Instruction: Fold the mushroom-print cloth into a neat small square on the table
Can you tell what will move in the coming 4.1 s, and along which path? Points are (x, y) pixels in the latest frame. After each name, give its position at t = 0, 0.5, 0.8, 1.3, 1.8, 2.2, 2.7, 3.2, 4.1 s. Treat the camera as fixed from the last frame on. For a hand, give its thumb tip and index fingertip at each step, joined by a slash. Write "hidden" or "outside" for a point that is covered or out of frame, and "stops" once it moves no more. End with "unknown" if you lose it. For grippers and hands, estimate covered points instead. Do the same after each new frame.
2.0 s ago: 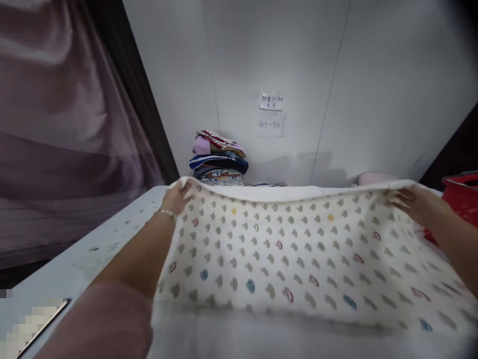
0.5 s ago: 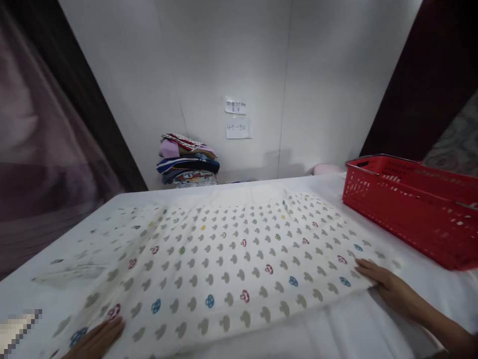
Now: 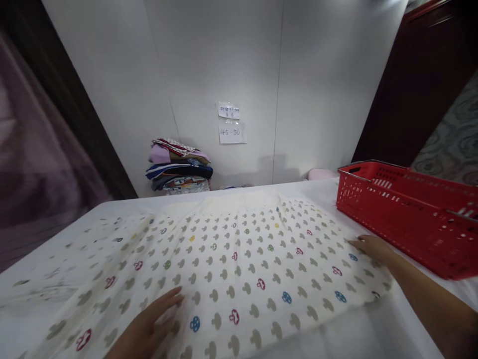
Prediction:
cream mushroom-print cloth: (217, 264) (196, 270) (196, 271) (204, 263) (201, 268) (195, 284) (195, 285) (196, 285) (215, 267)
left hand: (173, 317)/(182, 299) (254, 246)/(264, 250) (253, 248)/(261, 252) (243, 218)/(242, 219) (244, 211)/(244, 207) (262, 240)/(259, 225) (277, 254)/(273, 230) (286, 257)/(271, 228) (253, 217)/(255, 206)
right hand: (353, 240)/(357, 240) (283, 307)/(272, 292) (286, 221)/(288, 224) (273, 204)/(275, 205) (297, 172)/(302, 173) (260, 231)/(267, 237) (269, 233)/(270, 240) (273, 231)/(274, 239) (331, 188)/(328, 193)

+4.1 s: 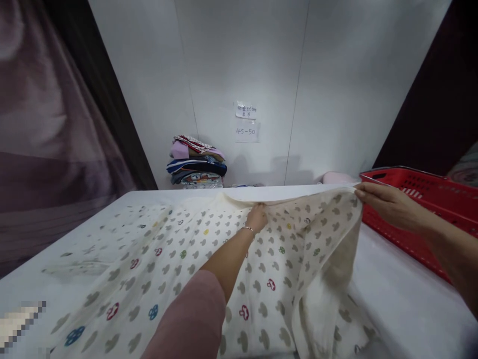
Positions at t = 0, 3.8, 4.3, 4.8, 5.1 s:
cream mushroom-print cloth: (228, 261) (261, 212) (277, 243) (290, 250) (287, 254)
left hand: (265, 216)/(268, 206) (234, 245)/(229, 248) (257, 309)/(250, 310) (255, 331)/(252, 326) (254, 330)/(248, 325)
right hand: (354, 194)/(350, 199) (368, 199)/(367, 204) unknown

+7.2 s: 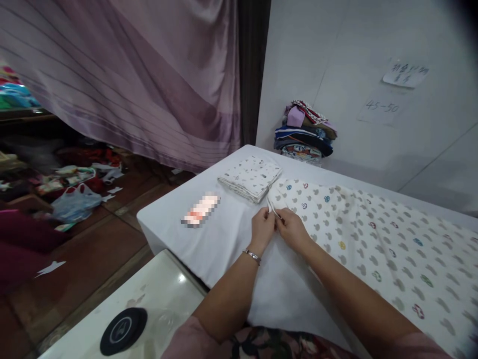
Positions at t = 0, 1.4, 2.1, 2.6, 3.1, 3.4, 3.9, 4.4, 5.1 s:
cream mushroom-print cloth: (370, 249) (378, 257) (354, 247) (404, 267) (381, 271) (365, 260) (311, 219) (298, 219) (313, 224)
left hand: (272, 213)/(275, 217) (255, 223)/(255, 222) (246, 222)/(248, 219) (250, 220)/(252, 217) (246, 221)/(250, 219) (242, 220)/(246, 218) (231, 215)/(234, 217) stops
right hand: (277, 218)/(272, 220) (312, 256)/(302, 252) (300, 199)/(295, 195) (336, 231)/(327, 229) unknown

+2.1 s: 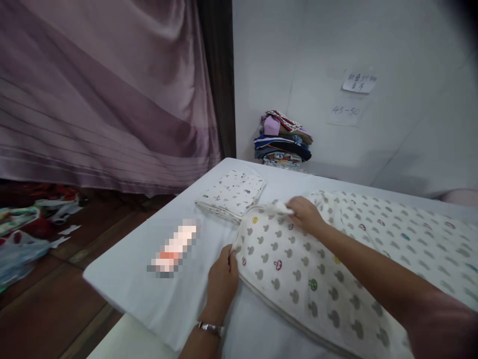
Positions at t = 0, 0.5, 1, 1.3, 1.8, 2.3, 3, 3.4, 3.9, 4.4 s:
cream mushroom-print cloth: (355, 264) (412, 285) (389, 290) (370, 280) (304, 238) (291, 237) (308, 242) (307, 246) (308, 247) (309, 250)
left hand: (233, 254)/(235, 248) (237, 252)/(240, 246) (233, 253)/(237, 249) (228, 254)/(232, 250) (214, 251)/(217, 250) (216, 250)/(219, 252) stops
right hand: (289, 214)/(284, 210) (333, 248)/(323, 246) unknown

